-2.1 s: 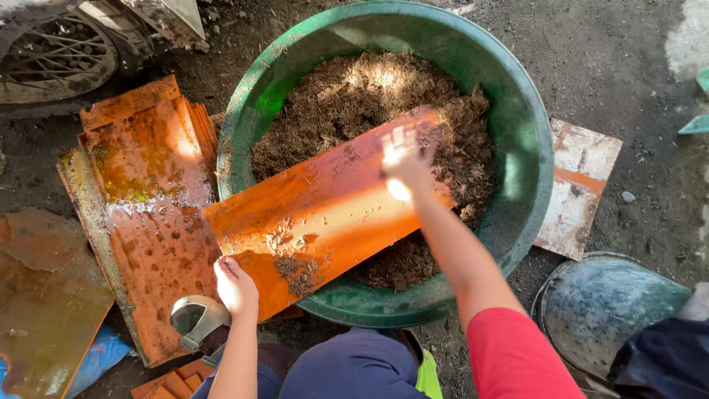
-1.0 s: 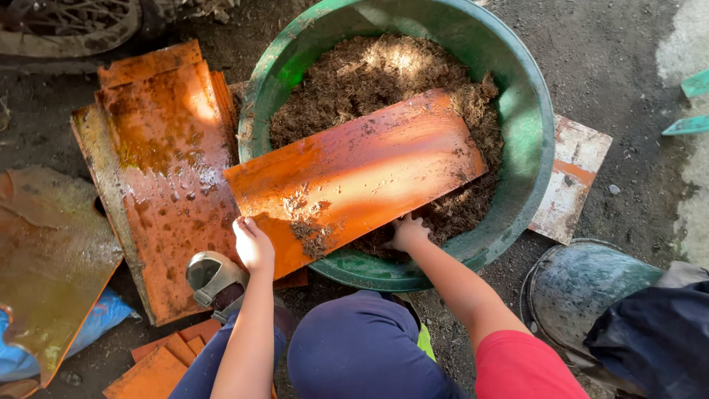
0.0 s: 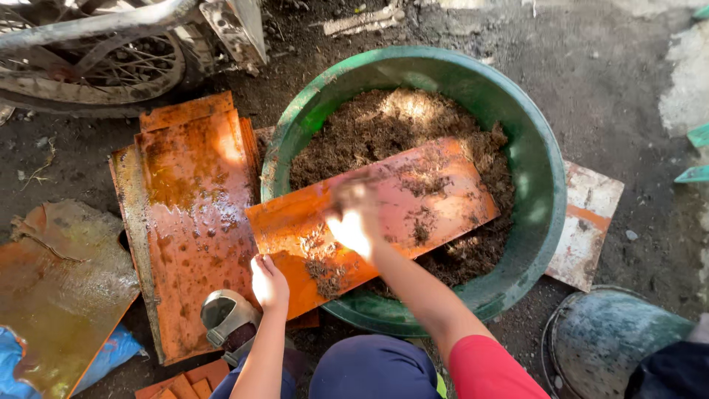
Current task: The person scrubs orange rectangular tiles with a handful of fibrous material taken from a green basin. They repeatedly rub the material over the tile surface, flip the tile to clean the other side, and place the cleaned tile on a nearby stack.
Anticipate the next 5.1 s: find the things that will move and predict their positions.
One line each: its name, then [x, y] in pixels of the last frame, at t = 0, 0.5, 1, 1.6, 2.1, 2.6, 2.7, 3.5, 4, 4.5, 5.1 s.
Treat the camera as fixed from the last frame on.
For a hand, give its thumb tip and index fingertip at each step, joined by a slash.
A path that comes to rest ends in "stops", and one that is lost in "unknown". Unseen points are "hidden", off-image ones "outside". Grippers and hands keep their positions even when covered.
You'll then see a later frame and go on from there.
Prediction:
orange rectangular tile: [373, 222] [369, 226] [364, 231] [363, 227] [376, 218] [378, 217] [378, 217] [385, 211] stops
handful of brown fibers: [350, 196] [457, 155] [432, 152] [424, 206] [380, 198] [291, 218] [284, 227] [283, 256] [389, 243] [333, 210] [350, 237]
left hand: [266, 256]/[261, 255] [264, 264]/[258, 264] [260, 267]/[254, 268] [264, 261]/[258, 260] [276, 285]/[280, 275] [283, 287]/[287, 279] [282, 286]/[288, 278] [295, 283]/[294, 269] [295, 277]/[299, 267] [296, 281]/[295, 277] [301, 280]/[301, 274]
right hand: [334, 217]/[342, 202] [438, 160]/[438, 147] [419, 156]/[414, 148] [418, 221]/[422, 209] [375, 204]/[378, 192] [298, 217]/[285, 203] [291, 228]/[274, 215] [289, 272]/[277, 265] [385, 260]/[376, 252] [349, 193]/[334, 190] [354, 257]/[330, 251]

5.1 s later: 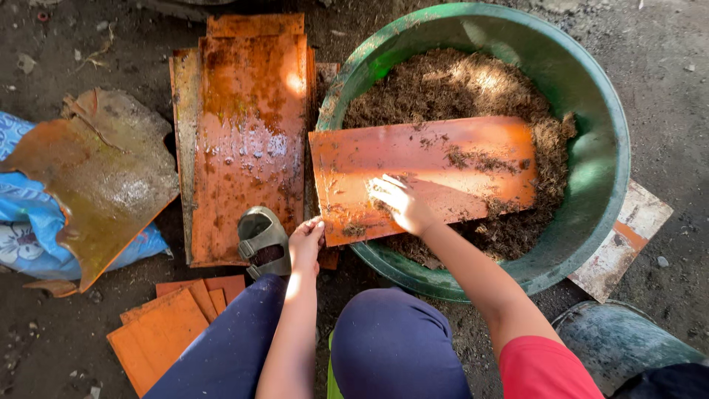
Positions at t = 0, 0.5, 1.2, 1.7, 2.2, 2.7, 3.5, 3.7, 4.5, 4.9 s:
orange rectangular tile: [423, 177] [423, 176] [413, 182] [403, 182] [397, 177] [394, 124] [351, 92] [326, 89] [284, 114] [324, 98]
handful of brown fibers: [382, 194] [323, 191] [365, 124] [460, 161] [474, 197] [507, 203] [409, 217] [398, 161] [422, 172] [407, 205]
left hand: [321, 224]/[321, 219] [318, 225]/[319, 222] [310, 217]/[309, 217] [305, 217]/[303, 220] [302, 203]/[303, 203] [298, 102]/[289, 111] [244, 27]/[224, 20] [217, 27]/[196, 11] [152, 83]/[135, 80] [214, 46]/[189, 41]
right hand: [381, 214]/[360, 202] [321, 202]/[310, 191] [360, 139]/[358, 119] [454, 154]/[454, 153] [455, 210]/[465, 187] [491, 214]/[507, 196] [402, 219]/[410, 202] [387, 166]/[404, 151] [410, 173]/[432, 152] [395, 205]/[405, 186]

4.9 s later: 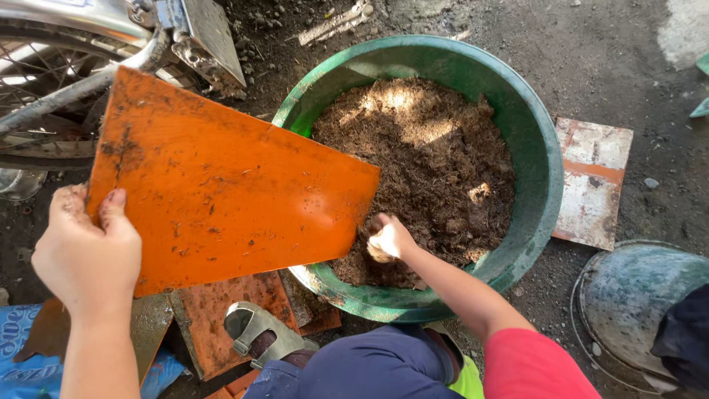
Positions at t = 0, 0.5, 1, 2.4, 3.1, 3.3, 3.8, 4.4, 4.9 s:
orange rectangular tile: [235, 191] [219, 201] [218, 205] [303, 137] [287, 149] [295, 152] [284, 151] [287, 140] [293, 142]
handful of brown fibers: [379, 235] [310, 192] [294, 188] [265, 120] [289, 121] [314, 110] [383, 220] [345, 178] [216, 176]
left hand: [114, 198]/[92, 205] [92, 223]/[70, 225] [90, 236]/[71, 237] [205, 60]/[202, 58] [178, 97]/[178, 98] [191, 104]/[189, 101] [182, 97]/[181, 95] [155, 37]/[214, 63] [127, 15]/[174, 36]
right hand: [367, 241]/[371, 218] [312, 200]/[312, 174] [284, 187]/[297, 163] [263, 123]/[281, 86] [291, 123]/[303, 104] [314, 95]/[321, 74] [370, 215]/[383, 197] [329, 196]/[340, 168] [223, 200]/[214, 166]

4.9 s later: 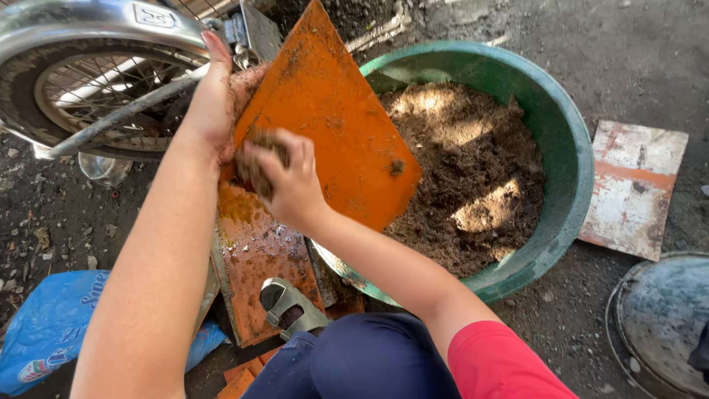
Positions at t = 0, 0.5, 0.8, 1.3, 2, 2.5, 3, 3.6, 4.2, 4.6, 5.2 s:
orange rectangular tile: [325, 133] [322, 132] [318, 137] [320, 146] [340, 134] [292, 131] [284, 119] [291, 186] [283, 196] [313, 197] [354, 169]
handful of brown fibers: [261, 162] [340, 168] [344, 175] [395, 225] [423, 250] [432, 167] [394, 191] [446, 253] [347, 186] [391, 211] [381, 173]
left hand: [205, 32]/[237, 48] [259, 86]/[262, 72] [249, 96]/[253, 82] [248, 119]/[247, 104] [239, 117]/[242, 100] [181, 128]/[176, 120] [189, 122]/[178, 107] [186, 146]/[199, 144] [198, 164]/[212, 157] [236, 163]/[247, 152] [299, 141]/[312, 127]
right hand: [266, 183]/[260, 152] [330, 168]/[344, 157] [337, 173]/[347, 160] [388, 222]/[407, 209] [424, 262]/[420, 247] [440, 152]/[440, 153] [381, 210]/[392, 185] [450, 263]/[437, 254] [354, 196]/[343, 183] [382, 211]/[378, 201] [379, 174]/[377, 166]

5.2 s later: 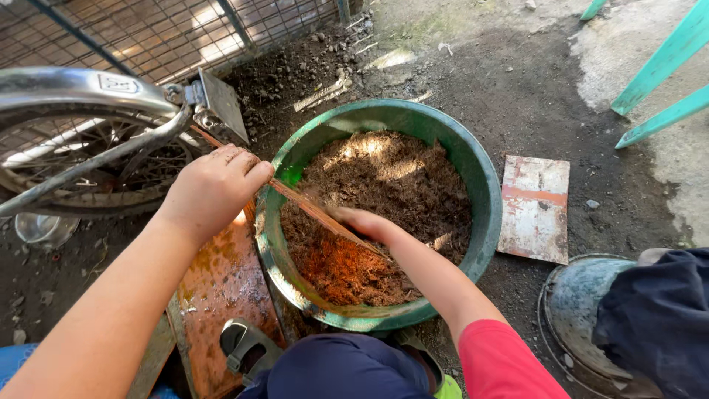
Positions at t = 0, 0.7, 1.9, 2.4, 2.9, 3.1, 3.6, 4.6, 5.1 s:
orange rectangular tile: [299, 202] [175, 111] [213, 150] [198, 163] outside outside outside outside outside
left hand: [251, 182]/[262, 169] outside [115, 72]/[126, 45] [99, 98]/[117, 77] outside outside outside outside outside
right hand: [329, 212]/[329, 206] [423, 248]/[427, 246] [427, 248]/[433, 245] [428, 250]/[429, 244] [425, 246]/[423, 237] [427, 240]/[427, 233] [415, 239]/[414, 231] [436, 254]/[430, 240] [440, 259]/[429, 244]

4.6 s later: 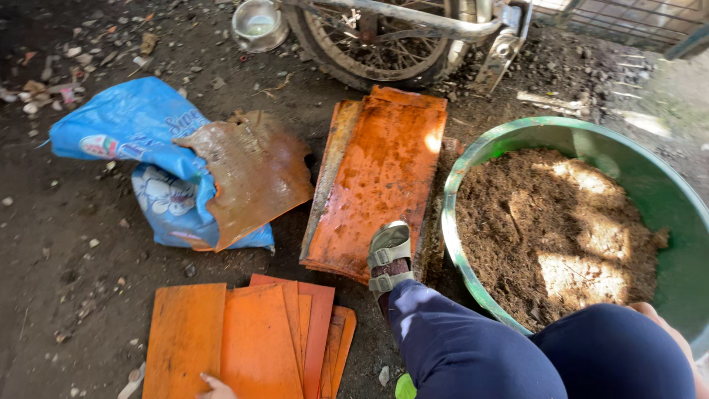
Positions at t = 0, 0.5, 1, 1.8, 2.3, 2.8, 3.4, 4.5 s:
orange rectangular tile: [186, 346] [327, 359] stops
wet stained orange rectangular tile: [377, 188] [377, 188] [377, 188] [377, 188] [377, 188] [380, 191] [379, 190] [360, 172]
left hand: [214, 371]/[187, 373] [269, 323]/[251, 314] [333, 316]/[319, 301] [377, 277]/[368, 268] [400, 268]/[397, 265] [400, 269]/[400, 270] [400, 264]/[396, 268] [377, 277]/[363, 260]
right hand: [594, 324]/[593, 307] [607, 333]/[601, 311] [615, 319]/[609, 304] [569, 201]/[561, 195] [392, 216]/[387, 213] [404, 232]/[398, 228] [414, 237]/[414, 233] [438, 185]/[430, 178]

